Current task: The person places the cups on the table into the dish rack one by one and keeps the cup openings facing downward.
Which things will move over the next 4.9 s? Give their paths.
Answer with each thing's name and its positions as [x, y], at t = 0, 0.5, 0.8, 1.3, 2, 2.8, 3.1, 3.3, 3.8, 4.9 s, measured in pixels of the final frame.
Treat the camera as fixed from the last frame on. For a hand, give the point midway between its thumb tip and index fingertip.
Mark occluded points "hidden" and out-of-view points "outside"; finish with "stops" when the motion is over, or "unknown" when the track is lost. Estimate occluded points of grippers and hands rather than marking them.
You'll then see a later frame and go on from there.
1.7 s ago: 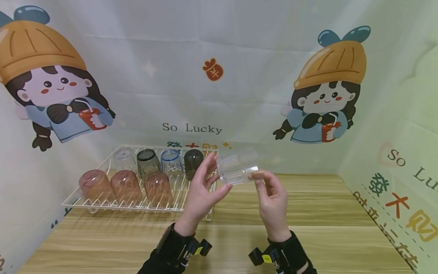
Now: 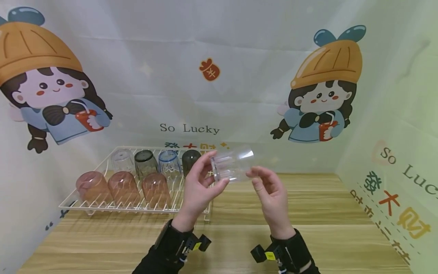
clear faceted glass cup: [233, 165] [229, 165] [227, 167] [223, 170] [215, 175] [208, 176] [205, 177] [202, 177] [195, 179] [192, 180]
left hand: [217, 164] [213, 164] [211, 165] [208, 167] [202, 169] [196, 170] [195, 170] [193, 170] [192, 169] [189, 170]
right hand: [246, 171] [250, 169] [251, 168] [248, 169] [247, 169] [244, 178] [244, 181] [245, 182] [248, 183] [251, 186]

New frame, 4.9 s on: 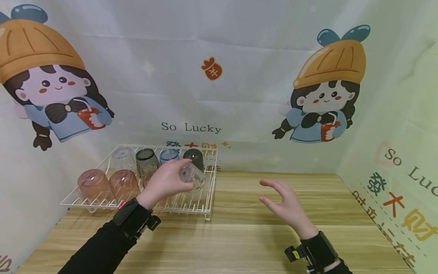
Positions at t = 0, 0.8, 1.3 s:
clear faceted glass cup: [193, 180] [190, 186] [188, 187]

